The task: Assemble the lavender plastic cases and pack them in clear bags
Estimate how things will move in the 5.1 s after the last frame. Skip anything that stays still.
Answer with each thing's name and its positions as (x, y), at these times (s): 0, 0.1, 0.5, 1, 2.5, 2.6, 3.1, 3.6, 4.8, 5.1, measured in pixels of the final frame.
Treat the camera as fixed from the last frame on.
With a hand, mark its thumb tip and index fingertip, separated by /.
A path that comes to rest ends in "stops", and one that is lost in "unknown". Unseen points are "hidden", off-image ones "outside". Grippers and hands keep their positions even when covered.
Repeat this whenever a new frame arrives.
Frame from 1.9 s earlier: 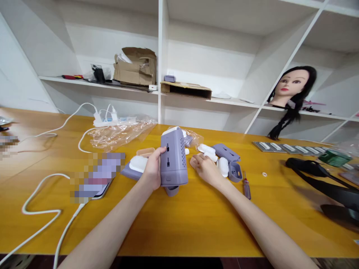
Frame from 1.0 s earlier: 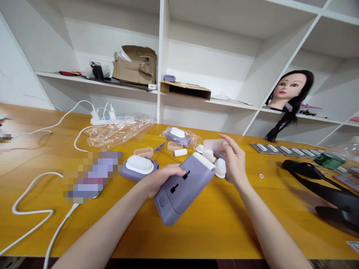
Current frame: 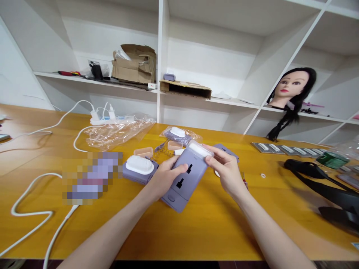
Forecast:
lavender case with two black slots: (186, 176) (186, 176) (188, 179) (208, 174) (222, 195) (215, 199) hidden hidden (221, 162) (213, 179)
translucent pink cap: (200, 149) (199, 149) (198, 151) (205, 149) (202, 164) (195, 171) hidden hidden (242, 151) (220, 184)
clear plastic bag: (121, 134) (121, 134) (121, 134) (121, 134) (191, 138) (194, 140) (203, 133) (187, 161) (190, 151) (189, 155)
left hand: (188, 163)/(191, 159) (188, 164)/(191, 160) (191, 163)/(193, 161) (176, 148)/(176, 145) (160, 148)/(166, 139) (164, 151)/(169, 141) (201, 176)/(193, 128) (165, 163)/(175, 162) (174, 167)/(184, 152) unknown
right hand: (204, 156)/(202, 147) (204, 156)/(201, 147) (196, 160)/(199, 148) (208, 154)/(209, 151) (212, 169)/(198, 147) (203, 177)/(190, 154) (209, 178)/(196, 158) (208, 176)/(194, 164) (229, 163)/(248, 145) (211, 185)/(223, 184)

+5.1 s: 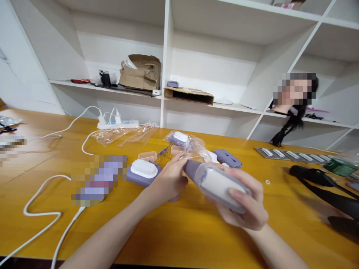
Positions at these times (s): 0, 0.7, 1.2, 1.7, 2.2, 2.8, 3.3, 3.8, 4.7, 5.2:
lavender case with two black slots: (216, 183) (192, 176) (206, 160) (189, 166) (184, 158) (182, 153) (182, 151) (182, 152) (200, 165) (192, 155)
translucent pink cap: (223, 188) (194, 178) (214, 169) (195, 187) (187, 175) (187, 167) (186, 168) (184, 167) (199, 188) (196, 174)
clear plastic bag: (193, 160) (191, 173) (204, 167) (190, 172) (189, 176) (185, 168) (187, 169) (185, 168) (201, 169) (195, 157)
right hand: (214, 190)/(226, 188) (201, 181)/(198, 172) (211, 174)/(217, 163) (199, 194)/(192, 192) (201, 183)/(192, 177) (203, 189)/(195, 179) (208, 181)/(200, 183) (202, 193)/(193, 181) (218, 162)/(211, 153) (207, 169)/(205, 156)

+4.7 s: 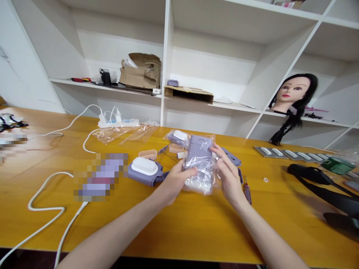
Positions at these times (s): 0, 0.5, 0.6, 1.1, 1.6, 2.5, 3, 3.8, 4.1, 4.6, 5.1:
lavender case with two black slots: (199, 162) (191, 152) (198, 149) (191, 147) (177, 143) (160, 138) stops
translucent pink cap: (198, 184) (196, 170) (204, 164) (200, 160) hidden hidden (158, 149) stops
clear plastic bag: (200, 165) (191, 153) (198, 150) (195, 146) (179, 141) (160, 136) (163, 143) stops
metal spring with lavender plate: hidden hidden hidden hidden hidden hidden hidden hidden hidden (202, 192) (197, 182)
metal spring with lavender plate: (165, 152) (165, 152) (165, 152) (165, 152) (165, 152) (165, 152) (165, 152) hidden hidden (182, 169) (184, 172)
translucent pink cap: (148, 155) (148, 155) (148, 155) (148, 155) (148, 155) (148, 155) (148, 155) (150, 156) (161, 159) (171, 163) (171, 163)
translucent pink cap: (176, 149) (176, 149) (176, 149) hidden hidden hidden hidden (187, 156) (191, 156) stops
small white roller: (181, 155) (181, 155) (181, 155) (181, 155) (181, 155) (181, 155) (191, 160) (203, 167) (206, 170) (205, 177) (205, 177)
left hand: (199, 167)/(200, 161) (191, 156)/(191, 152) (194, 162)/(191, 152) (184, 158)/(183, 162) (180, 154)/(181, 159) (181, 156)/(182, 162) (197, 181)/(197, 186) (201, 187)/(202, 192) (200, 188)/(199, 193) (199, 194)/(198, 194) unknown
right hand: (217, 160)/(211, 150) (206, 166)/(204, 153) (215, 161)/(213, 150) (205, 153)/(204, 148) unknown

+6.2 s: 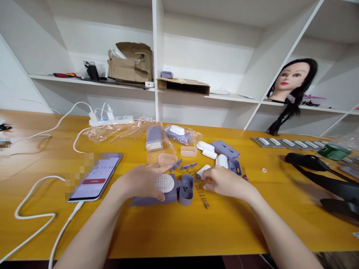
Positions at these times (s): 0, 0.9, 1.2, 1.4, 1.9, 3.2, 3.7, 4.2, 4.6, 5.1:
lavender case body with white brush: (157, 189) (164, 189) stops
metal spring with lavender plate: (195, 178) (195, 178) (195, 175) (197, 170) (205, 163) (228, 159) (218, 176) (214, 174) (211, 171) (211, 171)
metal spring with lavender plate: (181, 168) (181, 168) (181, 168) (181, 168) (177, 165) (164, 143) (176, 158) (177, 157) (177, 157) (188, 171)
left hand: (162, 198)/(174, 165) (179, 193)/(181, 172) (168, 200)/(179, 178) (176, 197)/(182, 177) (201, 198)/(196, 187) (175, 150)/(170, 128) (184, 158)/(181, 140) (183, 157)/(180, 140) (182, 157)/(180, 140) (193, 170)/(195, 149)
right hand: (207, 185)/(208, 186) (198, 164)/(191, 162) (197, 162)/(192, 164) (201, 156)/(195, 158) (209, 149)/(205, 150) (211, 156)/(207, 159) (221, 176)/(214, 182) unknown

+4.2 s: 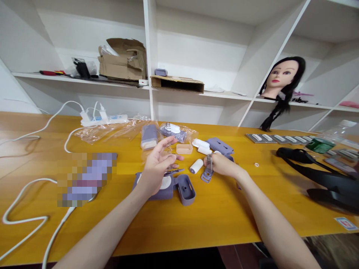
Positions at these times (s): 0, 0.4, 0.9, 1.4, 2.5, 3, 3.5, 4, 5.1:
lavender case body with white brush: (158, 187) (158, 187) (158, 187) (158, 187) (146, 183) stops
lavender end cap: (186, 190) (186, 190) (186, 190) (186, 190) (186, 190) (186, 190) (186, 190) (186, 190) (194, 194)
metal spring with lavender plate: (172, 155) (171, 154) (182, 168) (189, 171) (189, 166) (192, 166) (186, 173) (191, 179) (200, 182)
left hand: (177, 154)/(174, 137) (176, 154)/(174, 137) (187, 166)/(189, 145) (172, 177)/(184, 152) (169, 197)/(171, 177) (169, 196)/(172, 177) (170, 195)/(174, 175) (170, 195)/(174, 175) (194, 192)/(192, 187)

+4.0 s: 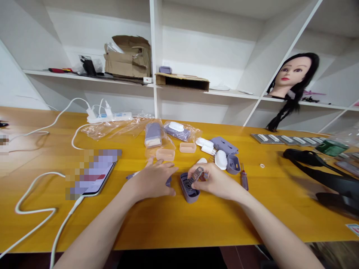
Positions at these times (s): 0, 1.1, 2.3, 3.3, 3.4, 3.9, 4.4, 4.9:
lavender case body with white brush: (153, 181) (153, 181) (151, 183) (151, 173) (153, 174) (154, 171) (166, 174) (175, 180)
lavender end cap: (189, 188) (198, 193) (193, 189) (208, 176) (209, 177) (225, 168) (214, 173) (205, 179)
metal spring with lavender plate: (195, 178) (204, 181) (201, 180) (181, 190) (183, 179) (192, 162) (196, 171) (195, 176)
left hand: (174, 193)/(178, 174) (197, 191)/(195, 186) (153, 198)/(163, 163) (152, 185)/(170, 154) (153, 187)/(170, 157) (149, 183)/(167, 154) (161, 189)/(176, 158) (174, 195)/(186, 166)
right hand: (194, 185)/(189, 181) (201, 188)/(199, 188) (204, 208)/(199, 190) (211, 169)/(206, 165) (209, 166)/(206, 166) (225, 155)/(222, 160) (211, 159)/(211, 164) (203, 164)/(204, 170)

